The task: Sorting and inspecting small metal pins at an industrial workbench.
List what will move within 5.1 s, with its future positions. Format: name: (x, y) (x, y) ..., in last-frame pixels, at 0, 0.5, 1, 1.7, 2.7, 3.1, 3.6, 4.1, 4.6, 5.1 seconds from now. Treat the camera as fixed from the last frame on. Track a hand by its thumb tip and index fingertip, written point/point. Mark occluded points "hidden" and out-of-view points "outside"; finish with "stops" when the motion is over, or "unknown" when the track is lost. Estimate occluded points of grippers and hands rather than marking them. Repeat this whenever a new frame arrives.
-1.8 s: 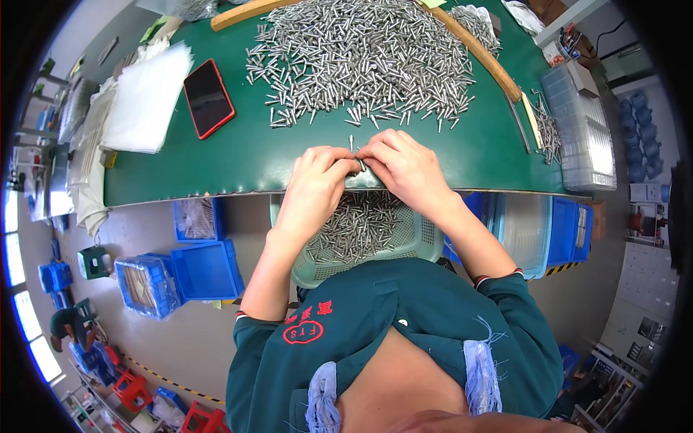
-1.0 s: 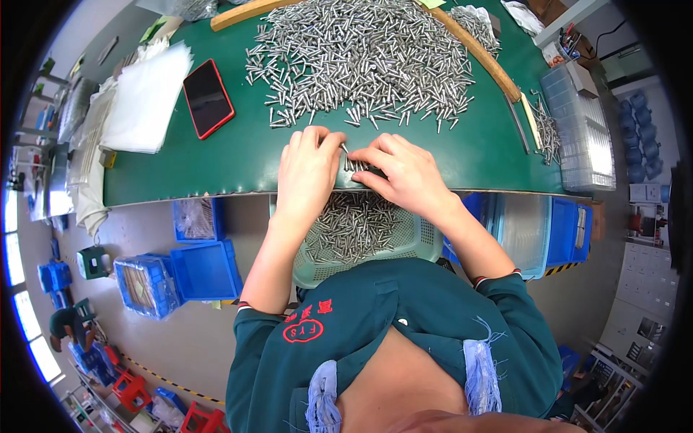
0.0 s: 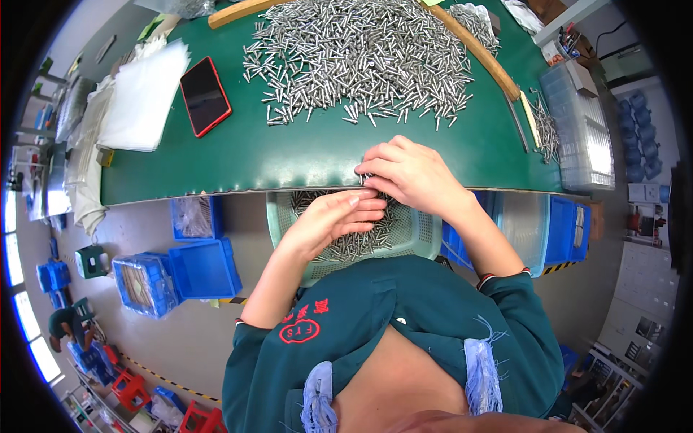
bunch of metal pins: (366, 178) (371, 198) (371, 200) (370, 201) (368, 201) (368, 206) (379, 218) hidden hidden hidden
left hand: (357, 196)/(375, 196) (373, 201)/(386, 203) (370, 204)/(386, 198) (368, 205)/(387, 200) (368, 207)/(382, 199) (366, 217)/(377, 212) (355, 215)/(368, 212) (297, 140)/(298, 129) (295, 140)/(292, 129) (201, 208)/(197, 212)
right hand: (372, 183)/(364, 169) (383, 206)/(368, 184) (387, 201)/(367, 183) (390, 203)/(372, 178) (379, 206)/(367, 187) (375, 204)/(372, 201) (379, 204)/(371, 213) (391, 157)/(387, 149) (387, 150)/(385, 145) (366, 138)/(360, 124)

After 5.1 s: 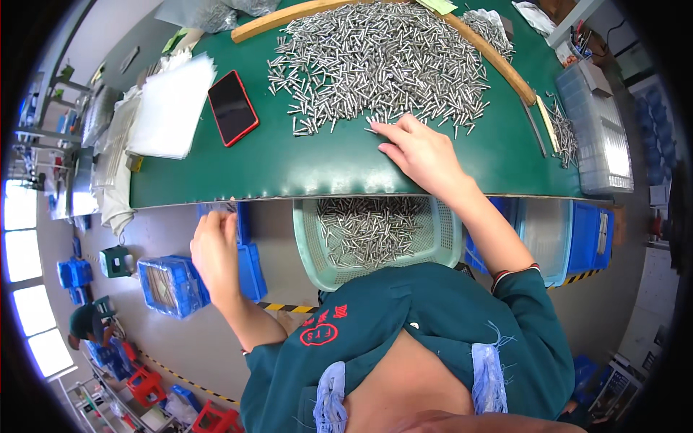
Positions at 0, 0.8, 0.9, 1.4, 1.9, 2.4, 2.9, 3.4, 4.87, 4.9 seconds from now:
bunch of metal pins: hidden (392, 154) (393, 155) (384, 154) (390, 158) (386, 159) (383, 163) (392, 168) (394, 187) (394, 188)
left hand: (230, 214)/(225, 218) (359, 128)/(362, 119) (357, 136)/(354, 128) (376, 137)/(368, 135) (241, 220)/(233, 221) (317, 147)/(313, 146) (365, 157)/(363, 151) (369, 179)/(376, 172) (388, 190)/(410, 202) (387, 190)/(409, 202)
right hand: (387, 148)/(381, 135) (395, 161)/(406, 159) (395, 162)/(406, 159) (385, 171)/(387, 159) (395, 171)/(394, 156) (390, 171)/(386, 159) (392, 172)/(391, 161) (390, 181)/(378, 143) (399, 196)/(394, 180) (400, 197)/(394, 181)

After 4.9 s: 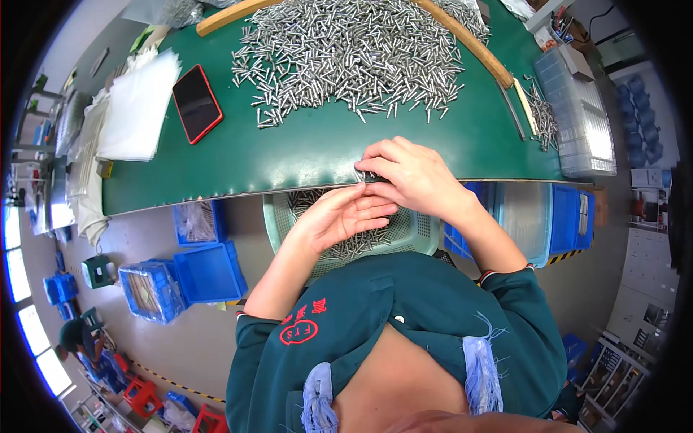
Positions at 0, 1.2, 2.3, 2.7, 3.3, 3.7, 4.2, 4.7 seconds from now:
bunch of metal pins: (366, 176) (366, 187) (361, 178) (358, 179) (391, 158) (378, 197) hidden hidden
left hand: (359, 179)/(383, 190) (371, 191)/(382, 200) (364, 180)/(376, 182) (363, 181)/(374, 182) (336, 170)/(355, 167) (333, 166)/(350, 162) (353, 184)/(359, 170) (323, 172)/(327, 153)
right hand: (372, 185)/(365, 169) (384, 191)/(362, 167) (372, 183)/(355, 145) (372, 181)/(354, 153) (393, 148)/(380, 138) (381, 181)/(367, 176) (363, 167)/(358, 162) (491, 0)/outside

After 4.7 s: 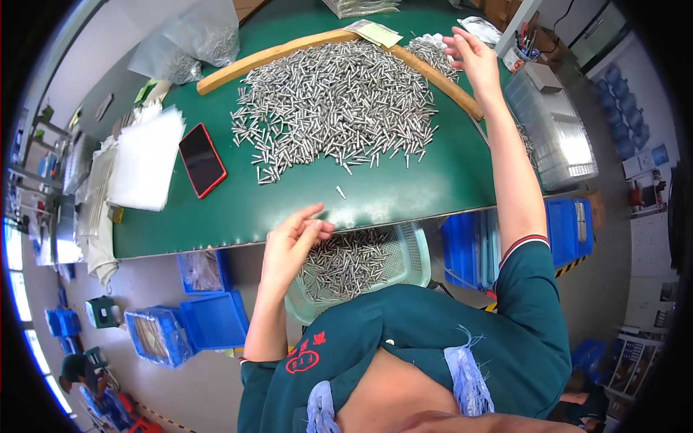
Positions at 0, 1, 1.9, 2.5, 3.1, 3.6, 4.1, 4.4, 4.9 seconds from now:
bunch of metal pins: hidden hidden (345, 201) (349, 211) (348, 213) (352, 228) (356, 243) stops
left hand: (318, 222)/(321, 204) (346, 202)/(340, 163) (334, 213)/(338, 203) (335, 216)/(334, 204) (343, 243)/(351, 239) (353, 235)/(371, 236) (361, 246)/(368, 246) stops
right hand: (454, 37)/(447, 31) (369, 192)/(371, 186) (356, 208)/(355, 197) (350, 221)/(353, 204) (349, 219)/(347, 206) (363, 246)/(355, 234) stops

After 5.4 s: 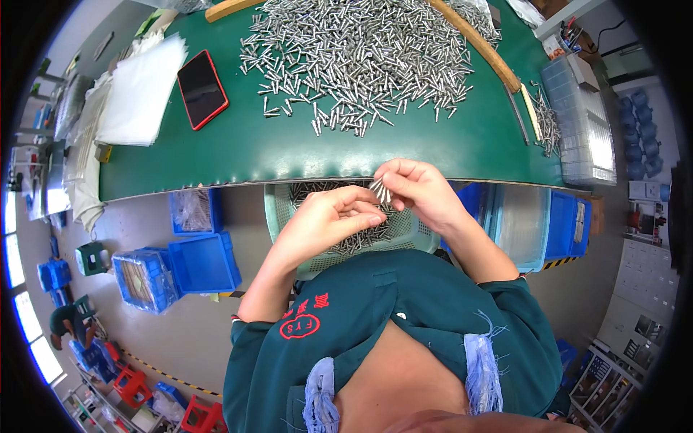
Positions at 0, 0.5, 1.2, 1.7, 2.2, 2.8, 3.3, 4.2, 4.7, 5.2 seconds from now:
bunch of metal pins: hidden hidden (362, 146) (356, 153) (354, 158) (361, 165) (370, 178) (366, 192) stops
left hand: (370, 213)/(375, 201) (333, 181)/(342, 171) (346, 153)/(349, 138) (341, 167)/(338, 152) (343, 165)/(342, 153) (342, 170)/(345, 162) (360, 184)/(376, 188) (371, 196)/(378, 200) (373, 196)/(380, 203) (373, 197)/(377, 196)
right hand: (382, 177)/(372, 179) (383, 177)/(371, 181) (375, 150)/(373, 140) (373, 165)/(377, 157) (367, 169)/(365, 154) (362, 173)/(359, 155) (371, 186)/(369, 171) (376, 200)/(368, 184) (382, 187)/(371, 181) (375, 190)/(374, 185)

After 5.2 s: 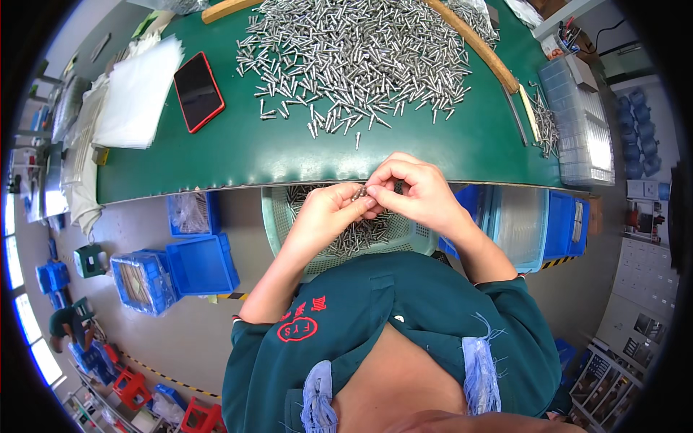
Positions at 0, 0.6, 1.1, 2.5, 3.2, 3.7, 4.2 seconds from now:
bunch of metal pins: (362, 194) (357, 187) (347, 192) (354, 197) hidden hidden hidden
left hand: (371, 199)/(375, 199) (360, 189)/(369, 184) (353, 195)/(361, 189) (364, 202)/(372, 200) (315, 174)/(323, 160) (317, 137)/(323, 122) (333, 164)/(340, 144)
right hand: (373, 192)/(372, 187) (414, 111)/(405, 115) (449, 62)/(431, 60) (368, 193)/(360, 186) (370, 195)/(361, 190) (372, 151)/(362, 139) (366, 164)/(359, 144)

